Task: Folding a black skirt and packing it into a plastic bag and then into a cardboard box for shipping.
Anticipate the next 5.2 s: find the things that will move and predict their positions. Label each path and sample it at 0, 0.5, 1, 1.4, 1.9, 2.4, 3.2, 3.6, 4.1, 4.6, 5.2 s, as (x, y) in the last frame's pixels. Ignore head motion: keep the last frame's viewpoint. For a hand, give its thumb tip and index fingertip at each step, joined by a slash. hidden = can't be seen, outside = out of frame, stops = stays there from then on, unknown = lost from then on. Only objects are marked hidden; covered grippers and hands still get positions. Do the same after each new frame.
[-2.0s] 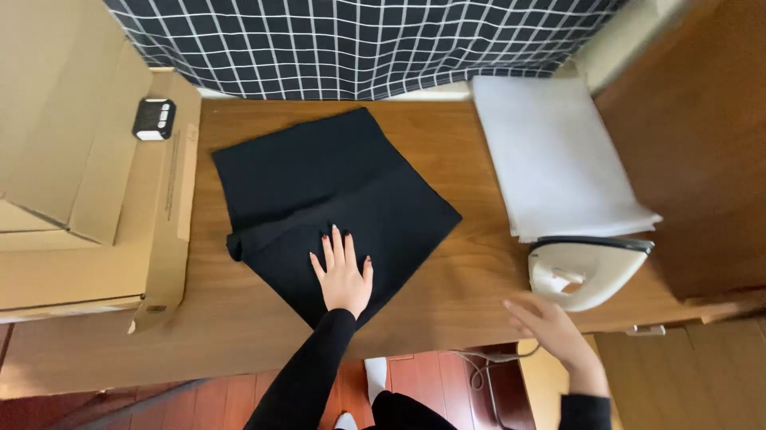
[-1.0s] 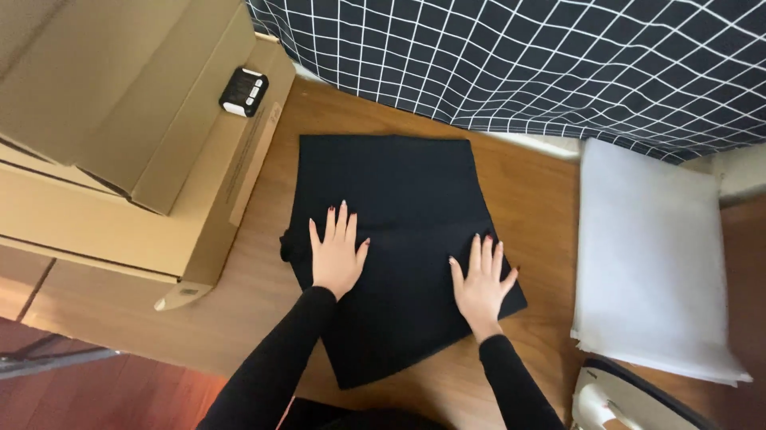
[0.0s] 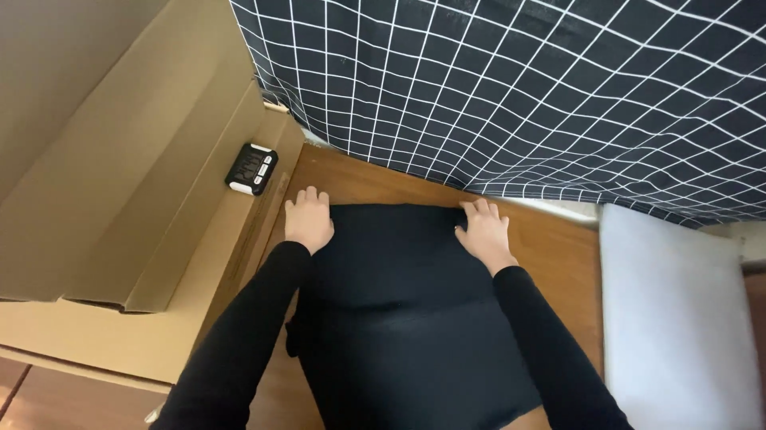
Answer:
black skirt: (401, 313) (411, 318) (474, 248) (492, 305) (443, 346) (460, 406) (454, 327) (476, 334) (461, 329) (461, 329) (458, 339)
left hand: (328, 220)/(322, 208) (326, 220)/(324, 218) (363, 121)/(361, 116) (342, 325)/(347, 327) (313, 417)/(320, 415) outside/(330, 419) (401, 236)/(398, 232) (460, 291)/(462, 259) (393, 265)/(384, 235) (441, 316)/(436, 281) (410, 336)/(405, 302)
right hand: (460, 230)/(462, 206) (474, 241)/(480, 231) (613, 188)/(626, 186) (616, 361)/(616, 367) outside outside (530, 327)/(539, 325) (515, 317)/(542, 299) (473, 316)/(492, 292) (500, 337)/(520, 311) (487, 332)/(503, 305)

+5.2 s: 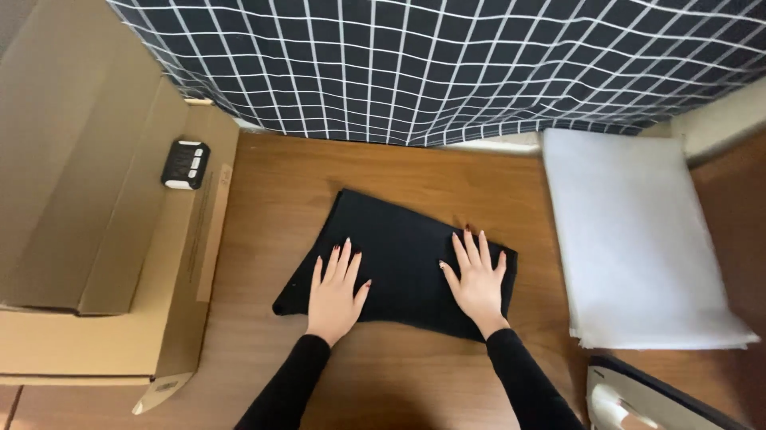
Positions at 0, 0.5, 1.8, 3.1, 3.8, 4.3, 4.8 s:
black skirt: (401, 269) (399, 273) (381, 313) (374, 312) (372, 299) stops
left hand: (369, 282)/(359, 253) (339, 266)/(324, 237) (420, 369)/(428, 354) (372, 347)/(355, 367) (339, 277)/(330, 269) (340, 294)/(307, 259) (366, 320)/(353, 285)
right hand: (442, 264)/(454, 236) (445, 274)/(463, 251) (510, 341)/(487, 309) (448, 340)/(440, 326) (399, 284)/(405, 279) (417, 288)/(434, 265) (379, 291)/(385, 259)

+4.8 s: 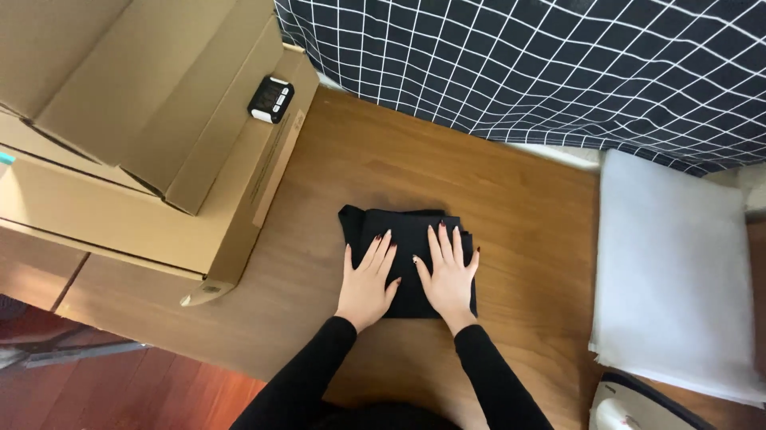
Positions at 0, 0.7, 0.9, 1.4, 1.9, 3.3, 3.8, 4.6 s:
black skirt: (407, 263) (407, 263) (405, 261) (374, 231) (317, 212) stops
white clothes iron: (640, 407) (640, 407) (640, 407) (640, 407) hidden outside outside outside
left hand: (399, 278)/(395, 244) (404, 280)/(402, 246) (412, 318)/(417, 269) (406, 281)/(394, 235) (373, 220)/(332, 197) (583, 370)/(574, 359) (604, 368)/(611, 355) (596, 353)/(595, 350)
right hand: (417, 256)/(430, 228) (424, 259)/(442, 231) (442, 262)/(460, 237) (437, 243)/(455, 221) (405, 249)/(422, 225) outside outside outside

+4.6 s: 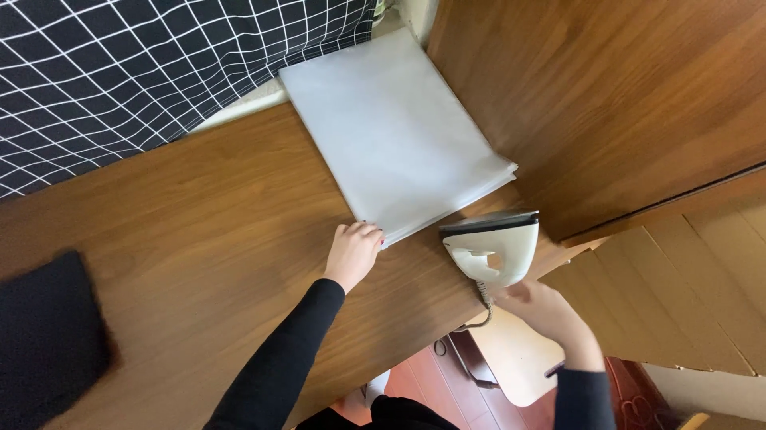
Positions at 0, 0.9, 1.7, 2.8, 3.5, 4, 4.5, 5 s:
clear plastic zip bag: (393, 134) (365, 143) (247, 237) (226, 232) (226, 228) (223, 231) (211, 238) (218, 240)
left hand: (379, 241)/(380, 238) (290, 238)/(297, 238) (177, 309)/(196, 314) (153, 310)/(172, 304) (189, 320)/(198, 319) (215, 336)/(228, 353) (205, 351)/(198, 378) (159, 322)/(144, 345)
right hand: (488, 296)/(505, 293) (367, 248)/(362, 219) (186, 330)/(197, 320) (222, 349)/(219, 366) (220, 339)/(216, 353) (223, 337)/(223, 353) (217, 353)/(226, 371) (230, 352)/(243, 375)

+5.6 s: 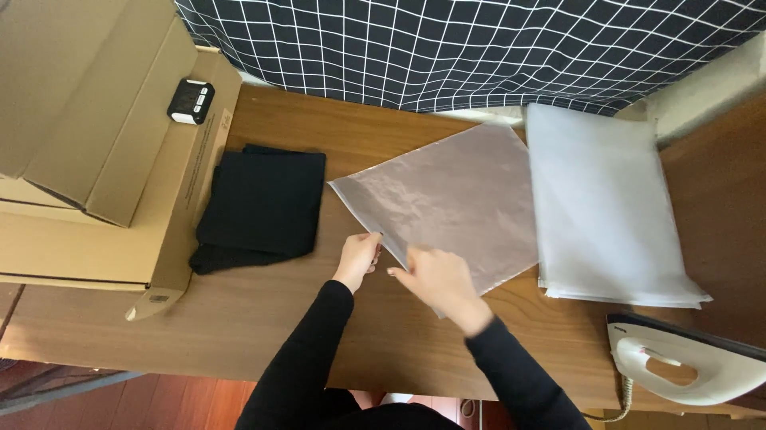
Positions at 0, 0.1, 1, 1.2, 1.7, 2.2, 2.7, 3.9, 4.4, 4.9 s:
left hand: (379, 242)/(382, 251) (380, 242)/(382, 250) (374, 230)/(372, 240) (362, 220)/(360, 229) (348, 205)/(348, 213) (340, 199)/(343, 207) (338, 199)/(343, 209) (341, 196)/(349, 210) (359, 228)/(360, 235) (367, 242)/(366, 250)
right hand: (394, 272)/(415, 275) (384, 269)/(400, 269) (387, 257)/(401, 270) (386, 260)/(400, 274) (386, 260)/(399, 274) (388, 261)/(404, 274) (390, 261)/(408, 275) (386, 263)/(415, 269) (384, 269)/(397, 285) (374, 265)/(388, 272)

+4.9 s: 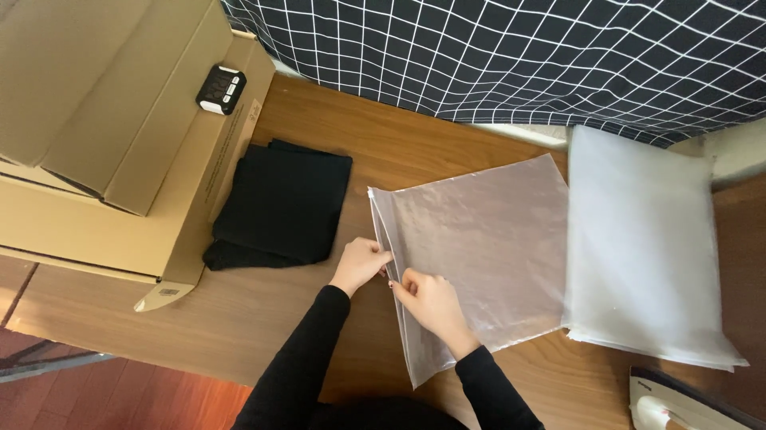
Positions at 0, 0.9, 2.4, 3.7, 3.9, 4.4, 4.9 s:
clear plastic zip bag: (479, 256) (478, 253) (453, 246) (494, 235) (537, 226) (516, 234) (519, 232)
left hand: (390, 260)/(388, 267) (376, 251)/(372, 260) (398, 231)/(414, 231) (408, 197)/(435, 212) (459, 203)/(452, 200) (459, 196)/(450, 212) (376, 217)/(365, 204)
right hand: (394, 289)/(408, 298) (439, 269)/(446, 281) (567, 238)/(587, 237) (622, 241)/(615, 244) (627, 229)/(659, 223) (429, 252)/(456, 249) (448, 245)/(457, 252)

